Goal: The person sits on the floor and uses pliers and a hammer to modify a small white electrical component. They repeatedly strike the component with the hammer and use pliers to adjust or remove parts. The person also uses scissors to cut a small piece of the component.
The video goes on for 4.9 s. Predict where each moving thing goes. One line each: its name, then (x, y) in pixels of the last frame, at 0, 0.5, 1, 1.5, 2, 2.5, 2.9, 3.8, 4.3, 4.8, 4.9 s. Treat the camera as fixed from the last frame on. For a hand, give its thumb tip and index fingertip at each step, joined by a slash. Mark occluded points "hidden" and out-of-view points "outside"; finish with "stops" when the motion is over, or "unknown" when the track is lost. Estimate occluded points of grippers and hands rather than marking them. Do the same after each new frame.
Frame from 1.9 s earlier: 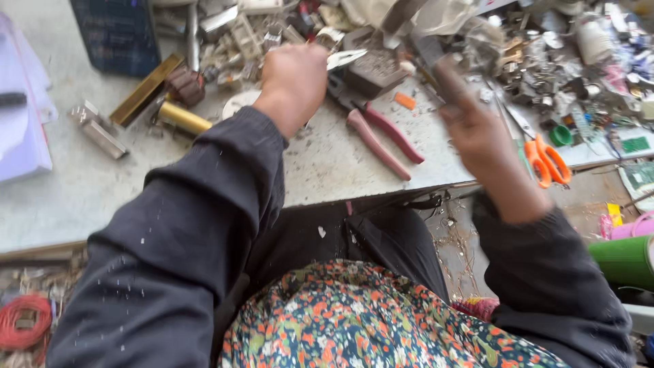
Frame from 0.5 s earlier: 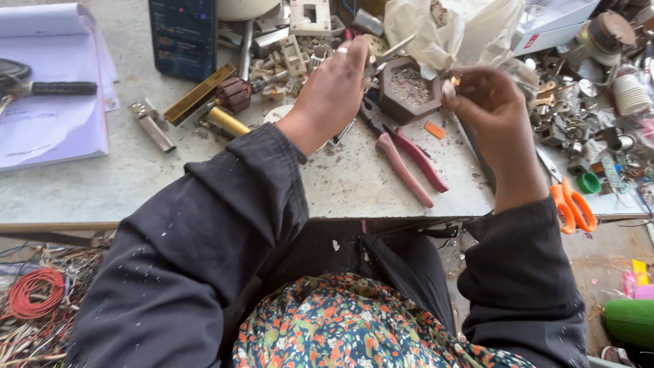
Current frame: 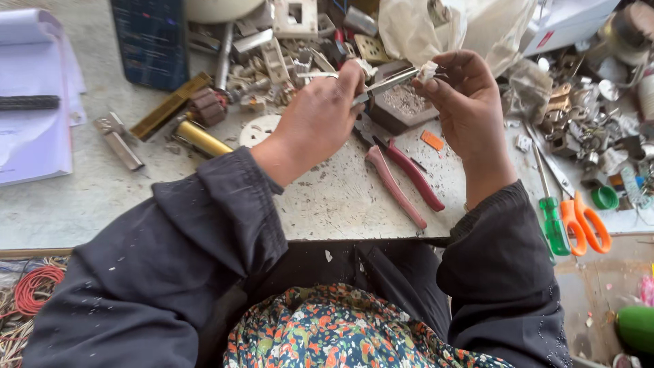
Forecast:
left hand: (356, 106)/(350, 82) (359, 112)/(355, 89) (360, 115)/(359, 82) (357, 116)/(359, 82) (360, 117)/(359, 84) (364, 117)/(358, 93) (362, 114)/(356, 92) (367, 110)/(358, 91) (369, 114)/(359, 96) (367, 115)/(352, 96) (364, 112)/(355, 84)
right hand: (432, 83)/(440, 58) (438, 86)/(443, 62) (436, 86)/(449, 68) (429, 87)/(444, 71) (423, 91)/(437, 82) (418, 93)/(431, 85) (423, 90)/(438, 72) (426, 88)/(443, 51) (420, 90)/(433, 51) (424, 90)/(437, 53) (425, 90)/(438, 56)

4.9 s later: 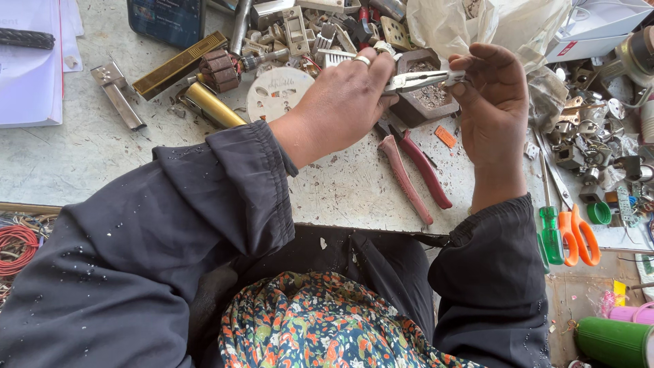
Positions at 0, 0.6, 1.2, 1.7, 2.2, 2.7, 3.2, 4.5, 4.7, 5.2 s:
metal needle-nose pliers: (401, 83) (404, 69) (388, 89) (396, 81) (394, 84) (392, 73) (388, 78) (393, 67) (397, 50) (411, 56)
dark metal hammer: hidden hidden (476, 133) (475, 126) (505, 117) outside (529, 119) (479, 118) (472, 131) hidden
small white electrical component: (455, 77) (444, 72) (422, 89) (422, 81) (417, 81) (414, 72) (410, 77) (420, 89) stops
left hand: (388, 100)/(383, 69) (364, 73)/(382, 49) (359, 90)/(361, 84) (359, 97)/(359, 89) (359, 88)/(360, 87) (353, 79)/(354, 77) (355, 98)/(357, 90) (367, 75)/(367, 59) (381, 69)/(373, 36) (393, 82)/(387, 73)
right hand: (457, 85)/(478, 49) (451, 79)/(453, 59) (492, 125)/(498, 111) (479, 157)/(497, 146) (504, 157)/(539, 122) (570, 131)/(611, 96) (494, 125)/(501, 89) (485, 158)/(492, 123) (470, 139)/(484, 99) (447, 42)/(447, 18)

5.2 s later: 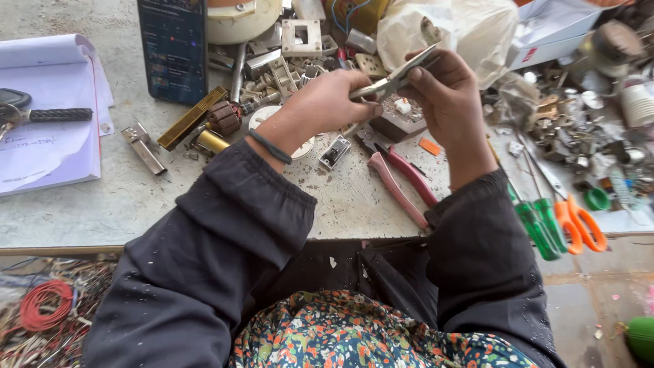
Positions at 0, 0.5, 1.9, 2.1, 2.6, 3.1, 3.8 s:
metal needle-nose pliers: (388, 85) (374, 76) (385, 101) (384, 101) (383, 100) (386, 95) (390, 96)
small white electrical component: (403, 105) hidden (446, 81) (438, 81) (435, 81) stops
left hand: (377, 109)/(371, 102) (376, 91)/(373, 94) (378, 117)/(375, 100) (378, 116)/(376, 100) (383, 113)/(363, 108) (381, 108)/(371, 97) (384, 108)/(378, 95)
right hand: (414, 71)/(411, 52) (414, 111)/(406, 98) (457, 74)/(441, 63) (448, 76)/(440, 61) (441, 77)/(434, 64) (442, 73)/(430, 63) (449, 69)/(439, 60)

